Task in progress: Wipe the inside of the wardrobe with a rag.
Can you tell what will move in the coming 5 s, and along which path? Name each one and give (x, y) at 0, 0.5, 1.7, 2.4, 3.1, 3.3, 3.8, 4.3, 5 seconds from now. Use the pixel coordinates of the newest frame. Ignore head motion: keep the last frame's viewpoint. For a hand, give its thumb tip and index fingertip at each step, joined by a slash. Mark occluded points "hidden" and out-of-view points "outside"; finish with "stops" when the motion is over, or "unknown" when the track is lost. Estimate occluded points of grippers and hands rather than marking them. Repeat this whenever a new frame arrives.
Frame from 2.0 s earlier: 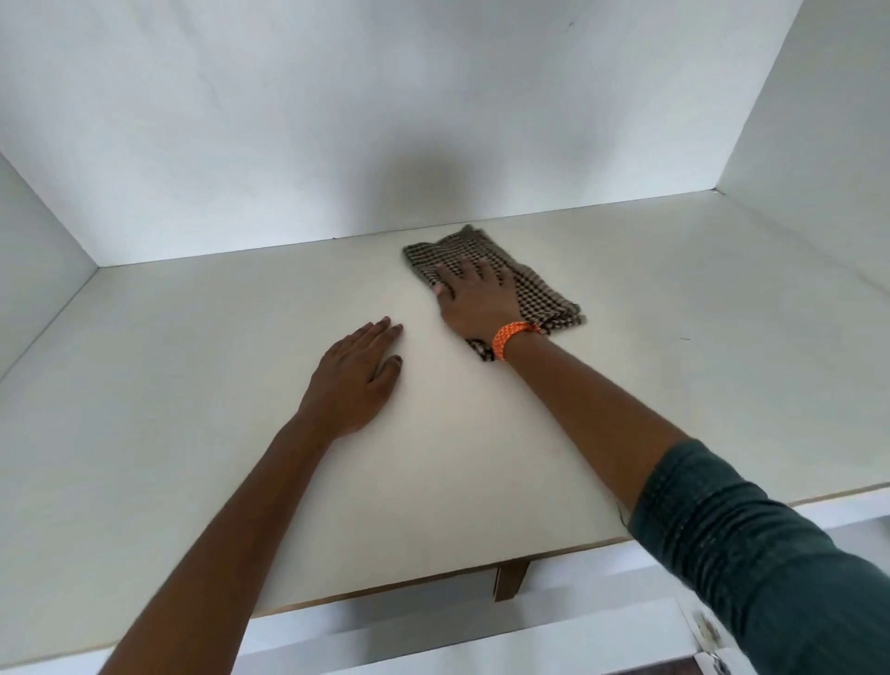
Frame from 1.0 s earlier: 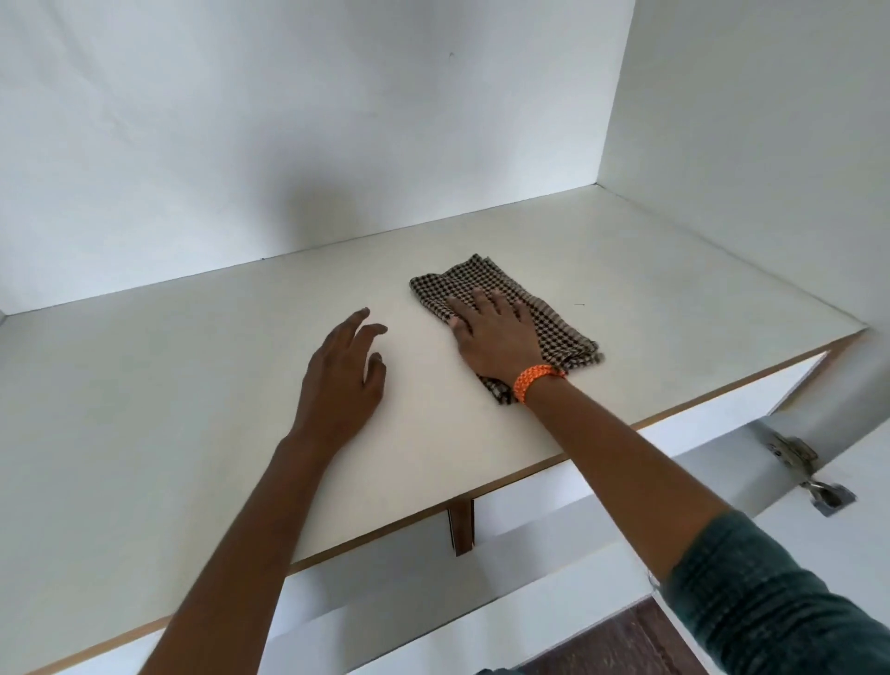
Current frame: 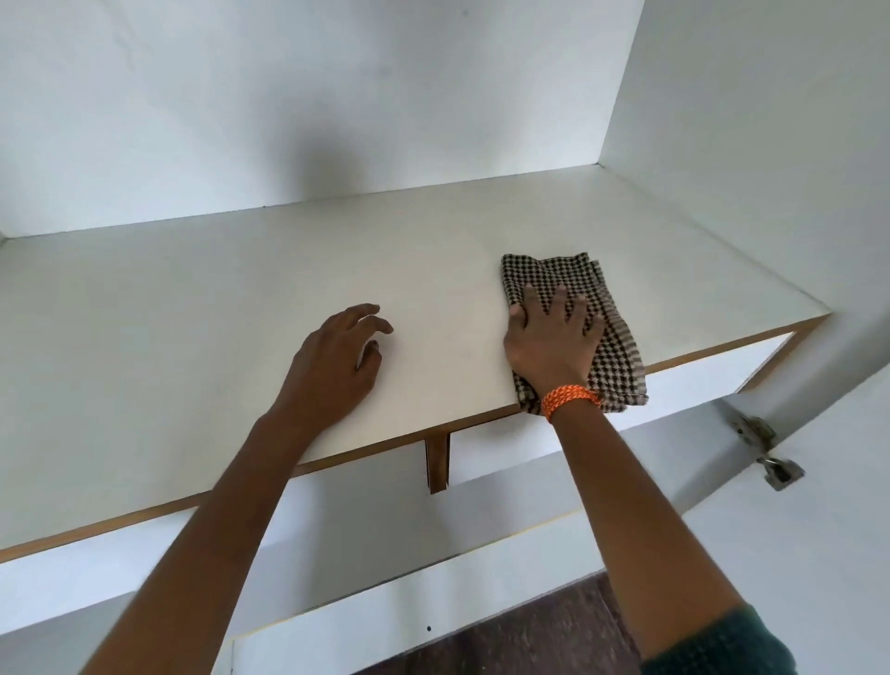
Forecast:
black and white checkered rag: (577, 327) (362, 263) (560, 357) outside (477, 612) (651, 501) (675, 440) (693, 392) (597, 424)
left hand: (365, 344)/(385, 329) (144, 365)/(173, 346) (140, 517)/(177, 484) outside (433, 545)/(471, 504) (583, 420)/(621, 394) (739, 375)/(778, 338) (747, 367)/(771, 338) (549, 409)/(585, 369)
right hand: (506, 313)/(522, 285) (303, 262)/(319, 241) (514, 349)/(512, 320) outside (570, 584)/(515, 559) (725, 510)/(664, 465) unknown

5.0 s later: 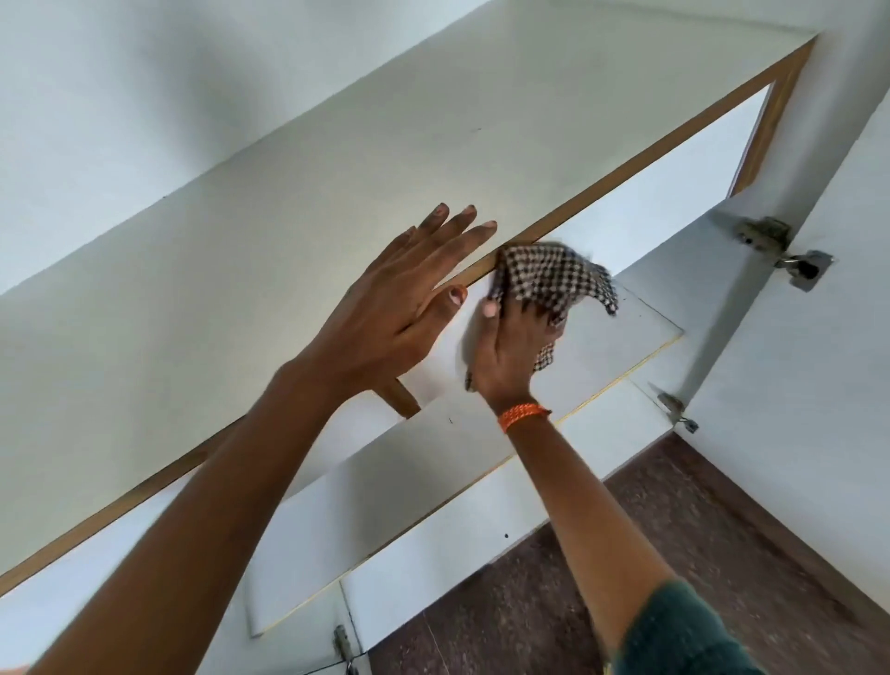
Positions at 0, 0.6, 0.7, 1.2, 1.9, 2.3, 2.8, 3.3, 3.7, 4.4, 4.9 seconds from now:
black and white checkered rag: (545, 290) (347, 407) (422, 364) (216, 518) (75, 596) (126, 586) (294, 547) (334, 509) (320, 552) outside outside
white drawer with wooden trim: (160, 522) (160, 522) (160, 522) (160, 522) (160, 522) (160, 522) (160, 522) (199, 512) (201, 538) outside outside
left hand: (443, 289)/(473, 226) (152, 502)/(189, 432) (110, 529)/(149, 457) outside outside outside (117, 658)/(134, 629) (160, 577)/(204, 518) (184, 630)/(219, 568) outside outside
right hand: (507, 283)/(511, 260) (335, 418)/(346, 407) (384, 374)/(402, 332) (194, 531)/(231, 502) (25, 669)/outside (67, 657)/(63, 634) (240, 531)/(259, 525) (246, 464)/(225, 426) (202, 502)/(221, 468) outside/(272, 674) outside

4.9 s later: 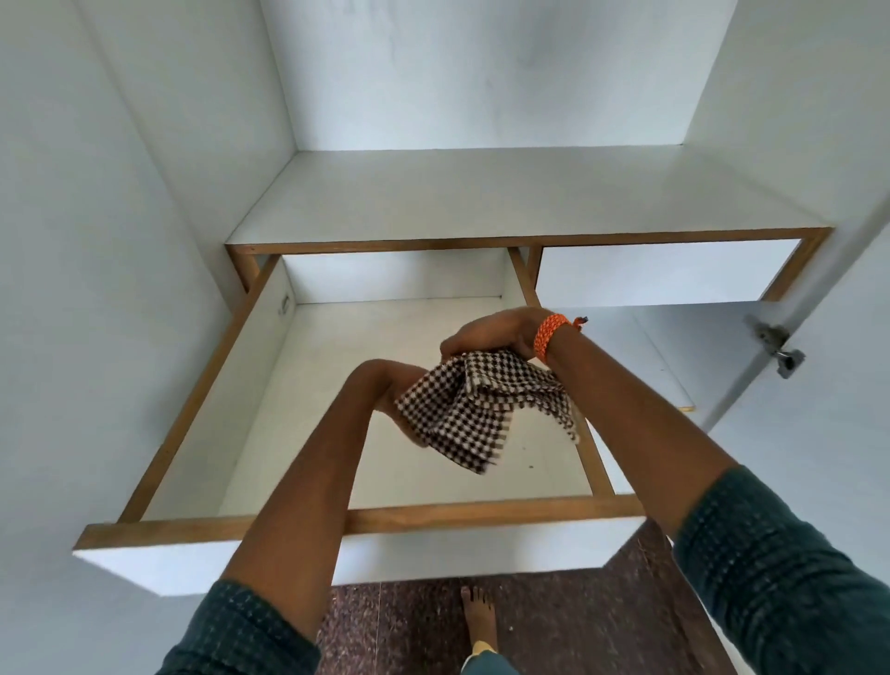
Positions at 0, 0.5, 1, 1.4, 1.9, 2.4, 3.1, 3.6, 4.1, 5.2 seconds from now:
black and white checkered rag: (480, 399) (430, 359) (388, 289) (384, 410) (318, 357) (315, 368) (420, 354) (462, 366) (375, 415) (509, 485)
left hand: (447, 403)/(452, 421) (397, 310)/(402, 316) (339, 248)/(354, 247) (252, 336)/(284, 309) (268, 321)/(259, 286) (271, 328)/(265, 300) (318, 354)/(335, 330) (319, 363)/(333, 339) (317, 331)/(311, 303) (330, 403)/(340, 384)
right hand: (440, 361)/(450, 383) (418, 344)/(415, 348) (410, 280)/(402, 280) (336, 399)/(329, 359) (287, 336)/(309, 312) (285, 346)/(303, 317) (376, 336)/(407, 313) (435, 336)/(460, 321) (354, 386)/(367, 356) (488, 456)/(491, 446)

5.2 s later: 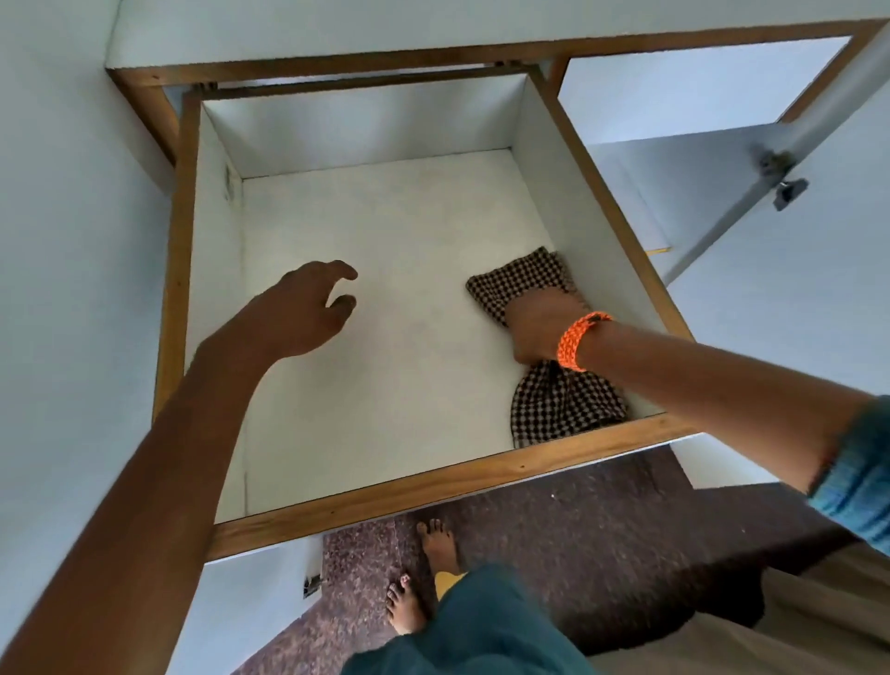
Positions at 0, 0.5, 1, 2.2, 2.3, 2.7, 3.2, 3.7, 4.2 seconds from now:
black and white checkered rag: (549, 355) (569, 370) (602, 397) (489, 331) (497, 315) (472, 228) (463, 186) (604, 213) (757, 139)
white drawer with wooden trim: (403, 306) (403, 306) (403, 306) (397, 197) (394, 187) (384, 153) (376, 138) (358, 137) (358, 137)
left hand: (350, 296)/(353, 270) (330, 332)/(340, 314) (412, 414)/(434, 416) (365, 177)/(380, 166) (359, 155)/(372, 142) (355, 110)/(365, 101) (352, 88)/(367, 78) (553, 164)/(563, 171) (631, 140)/(631, 121)

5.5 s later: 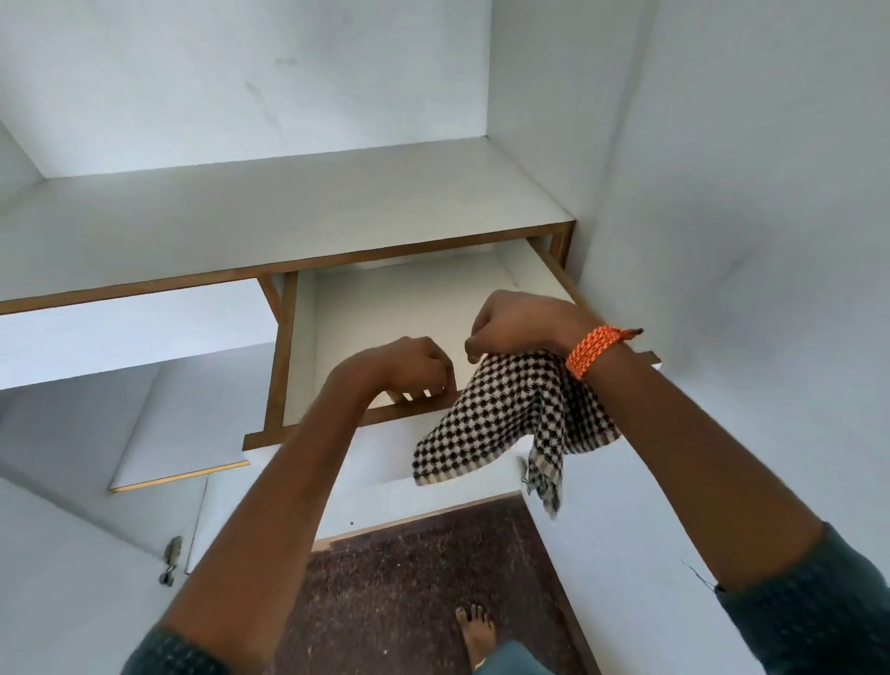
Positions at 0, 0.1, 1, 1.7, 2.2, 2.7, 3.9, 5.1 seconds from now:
black and white checkered rag: (517, 415) (503, 380) (416, 308) (391, 360) (363, 370) (420, 323) (445, 327) (531, 362)
white drawer with wooden trim: (445, 362) (439, 387) (451, 398) stops
left hand: (440, 375)/(453, 384) (446, 390)/(451, 392) (352, 281)/(353, 269) (327, 320)/(341, 294) (329, 326)/(335, 309) (362, 333)/(358, 309) (381, 327)/(382, 331) (396, 370)/(403, 365)
right hand: (464, 341)/(470, 346) (452, 319)/(456, 325) (454, 286)/(438, 280) (344, 370)/(338, 340) (313, 365)/(323, 327) (389, 316)/(395, 294) (407, 331)/(412, 306) (513, 360)/(520, 329)

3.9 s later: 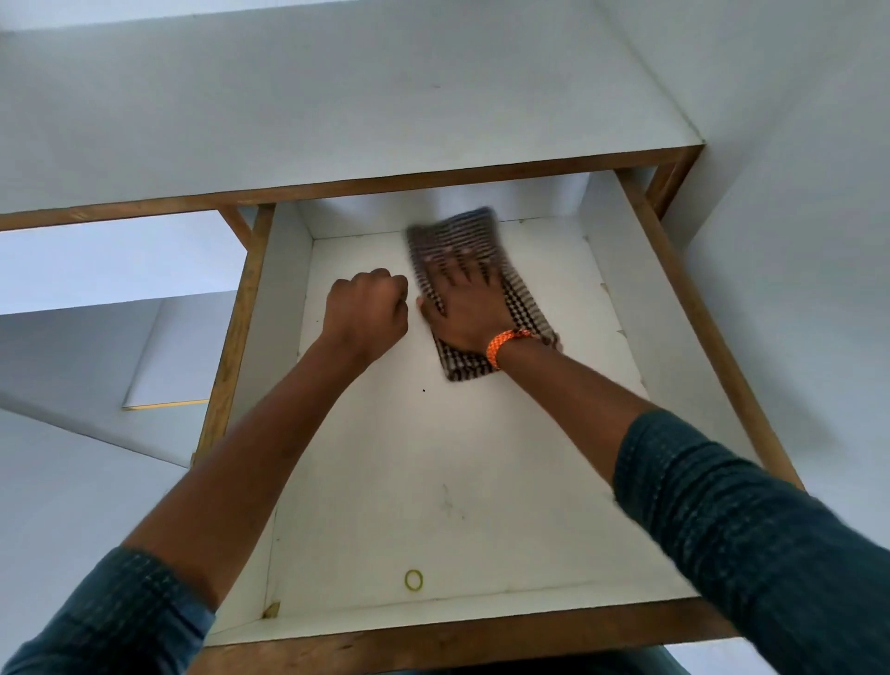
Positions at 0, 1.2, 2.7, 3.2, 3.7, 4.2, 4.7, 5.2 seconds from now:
black and white checkered rag: (476, 292) (587, 363) (341, 483) (417, 554) (545, 673) outside (529, 608) (472, 390)
white drawer with wooden trim: (466, 425) (466, 425) (466, 425) (466, 425) (466, 425) (462, 410) (460, 329) (455, 250)
left hand: (386, 296)/(389, 297) (396, 369)/(409, 357) (304, 407)/(329, 383) (358, 451)/(375, 430) (420, 558)/(448, 535) (430, 574)/(441, 515) (361, 364)/(389, 348) (336, 260)/(358, 262)
right hand: (424, 297)/(435, 258) (562, 359)/(579, 313) (297, 498)/(306, 499) unknown

